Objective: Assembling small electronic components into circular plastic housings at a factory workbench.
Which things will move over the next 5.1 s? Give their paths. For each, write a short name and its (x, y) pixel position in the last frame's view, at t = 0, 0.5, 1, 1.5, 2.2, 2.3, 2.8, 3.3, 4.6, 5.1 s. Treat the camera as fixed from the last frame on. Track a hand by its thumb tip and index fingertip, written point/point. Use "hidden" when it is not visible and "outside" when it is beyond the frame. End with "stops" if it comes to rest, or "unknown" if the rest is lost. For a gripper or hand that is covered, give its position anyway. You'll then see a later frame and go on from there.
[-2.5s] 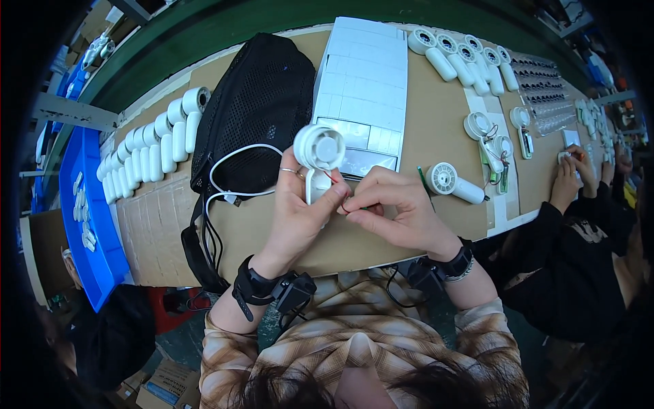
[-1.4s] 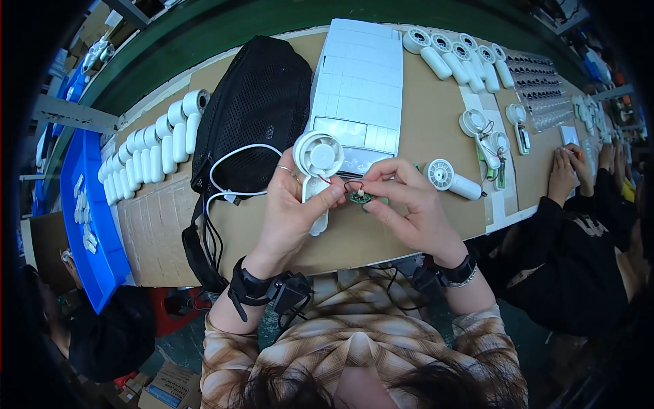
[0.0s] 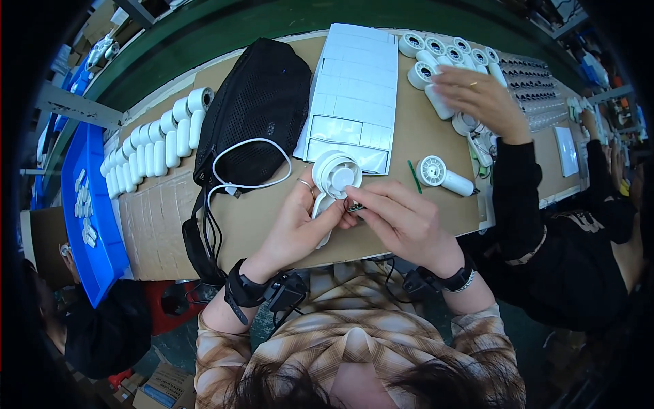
white handheld fan housing with wired board and battery: (334, 187) (341, 200) (346, 199) (345, 190) (337, 183) (338, 187) (350, 191) stops
left hand: (341, 202)/(336, 165) (339, 204)/(350, 178) (344, 206)/(350, 175) (345, 200)/(351, 169) (340, 194)/(338, 162) (341, 196)/(341, 166) (344, 195)/(359, 182) (326, 191)/(355, 172) (339, 197)/(355, 172) (341, 196)/(352, 171)
right hand: (365, 212)/(350, 190) (368, 223)/(357, 210) (370, 227)/(362, 216) (359, 231)/(355, 220) (362, 212)/(359, 198) (364, 212)/(361, 199) (357, 215)/(357, 204) (358, 209)/(362, 198) (359, 207)/(360, 198) (354, 211)/(357, 196)

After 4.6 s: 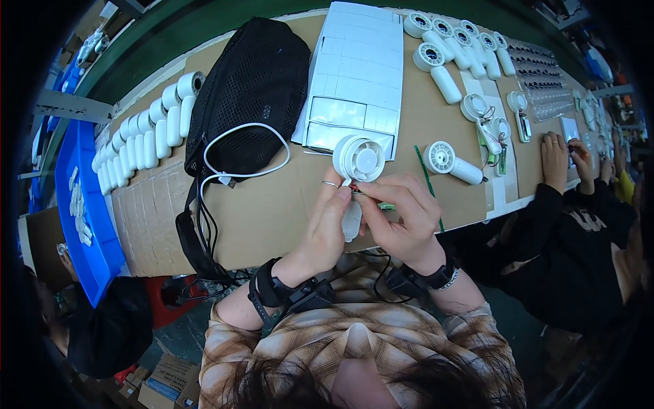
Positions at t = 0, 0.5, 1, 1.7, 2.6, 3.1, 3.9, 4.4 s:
white handheld fan housing with wired board and battery: (356, 177) (356, 178) (354, 175) (356, 176) (357, 179) (366, 186) (363, 186) (359, 185)
left hand: (344, 186)/(360, 158) (346, 185)/(356, 157) (347, 187)/(358, 164) (336, 178)/(358, 155) (364, 209)/(356, 165) (369, 218)/(365, 180) (362, 218)/(364, 169) (360, 211)/(360, 168)
right hand: (365, 197)/(367, 187) (359, 201)/(362, 185) (368, 200)/(368, 183) (366, 202)/(363, 189) (367, 203)/(368, 191) (377, 216)/(371, 211) (373, 213)/(375, 204) (370, 211)/(371, 201)

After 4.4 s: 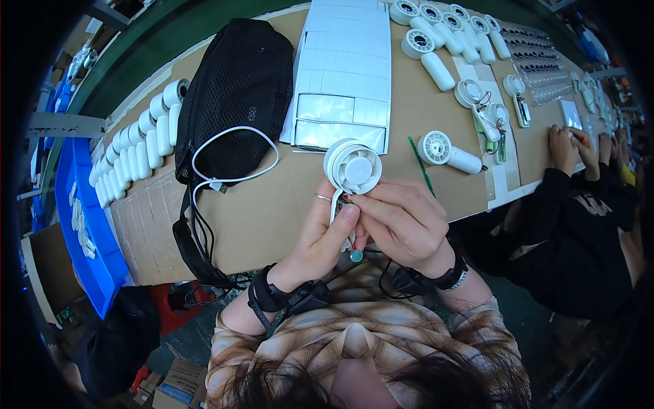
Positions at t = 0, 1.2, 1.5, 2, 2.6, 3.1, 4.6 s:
white handheld fan housing with wired board and battery: (350, 182) (343, 198) (343, 200) (346, 200) (350, 199) (348, 194) (336, 168)
left hand: (353, 209)/(351, 164) (345, 235)/(354, 195) (344, 235)/(354, 199) (343, 239)/(352, 192) (340, 223)/(357, 203) (342, 221)/(359, 182) (317, 168)/(354, 190)
right hand: (363, 209)/(363, 199) (371, 241)/(362, 229) (372, 240)/(361, 229) (366, 239)/(360, 232) (360, 232)/(362, 223) (360, 221)/(369, 209) (379, 191)/(366, 168)

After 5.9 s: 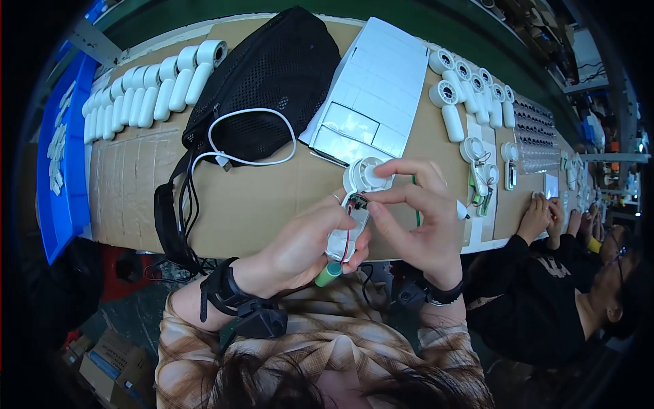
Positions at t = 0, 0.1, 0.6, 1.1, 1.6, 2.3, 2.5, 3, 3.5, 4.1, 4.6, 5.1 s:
white handheld fan housing with wired board and battery: (357, 198) (359, 199) (363, 195) (362, 198) (361, 204) (359, 195) (361, 193) (359, 198) (352, 193) (353, 187) (352, 217) (349, 202)
left hand: (352, 218)/(373, 208) (353, 224)/(374, 202) (353, 231)/(370, 195) (355, 231)/(375, 205) (350, 224)/(373, 219) (348, 187)/(370, 209) (354, 192)/(377, 199) (348, 215)/(371, 192) (352, 214)/(357, 171) (346, 198)/(367, 195) (345, 242)/(380, 209) (329, 216)/(367, 205)
right hand: (376, 208)/(375, 196) (377, 214)/(376, 200) (373, 216)/(370, 198) (375, 211)/(371, 195) (377, 206)/(370, 191) (382, 220)/(363, 199) (379, 219)/(366, 202) (371, 244)/(374, 221) (366, 228)/(367, 212) (357, 247)/(375, 184) (362, 274)/(377, 196) (420, 227)/(423, 199)

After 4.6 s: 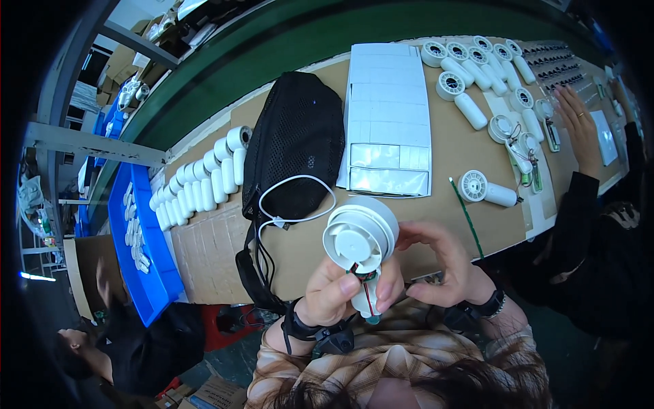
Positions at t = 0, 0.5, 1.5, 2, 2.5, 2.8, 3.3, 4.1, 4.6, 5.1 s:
white handheld fan housing with wired board and battery: (362, 252) (363, 238) (375, 252) (385, 252) (386, 245) stops
thin green stick tool: hidden (462, 205) (525, 215) (449, 312) (439, 304) (435, 308) (446, 289) (447, 307) (445, 312) (436, 304)
left hand: (351, 275)/(394, 235) (343, 255)/(386, 234) (357, 260)/(397, 248) (381, 271)/(400, 238) (386, 266)/(394, 225) (386, 265)/(389, 222) (383, 261)/(392, 224) (381, 269)/(393, 231) (386, 269)/(395, 229) (391, 265)/(393, 225)
right hand: (406, 290)/(400, 221) (471, 227)/(464, 200) (526, 219)/(523, 205) (427, 313)/(426, 303) (419, 291)/(409, 279) (417, 285)/(401, 288) (420, 266)/(405, 267) (413, 284)/(410, 286) (418, 289)/(413, 291) (415, 276)/(400, 278)

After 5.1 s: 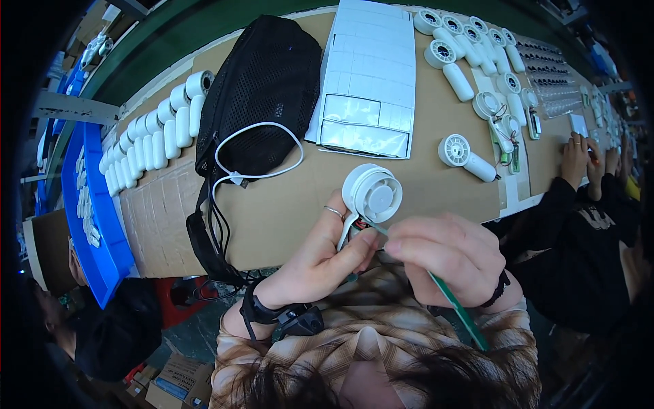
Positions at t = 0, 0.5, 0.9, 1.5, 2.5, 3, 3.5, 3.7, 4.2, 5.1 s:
white handheld fan housing with wired board and battery: (366, 208) (356, 199) (364, 205) (361, 206) (366, 208) (369, 212) (368, 213) (369, 212) (370, 210) (357, 202)
thin green stick tool: (433, 278) (433, 266) (444, 287) (457, 278) (447, 273) (445, 284) (443, 289) (447, 287) (437, 283) (499, 238)
left hand: (372, 232)/(374, 187) (362, 219)/(367, 177) (367, 227)/(377, 185) (363, 231)/(373, 187) (366, 233)/(378, 193) (372, 238)/(379, 190) (373, 240)/(377, 190) (373, 239)/(377, 190) (377, 240)/(377, 192) (355, 224)/(374, 184)
right hand: (404, 245)/(396, 247) (404, 239)/(396, 243) (411, 254)/(413, 260) (419, 267)/(431, 272) (411, 246)/(412, 253) (416, 246)/(413, 254) (414, 277)/(420, 272) (411, 267)/(416, 269) (409, 246)/(402, 251) (468, 218)/(475, 217)

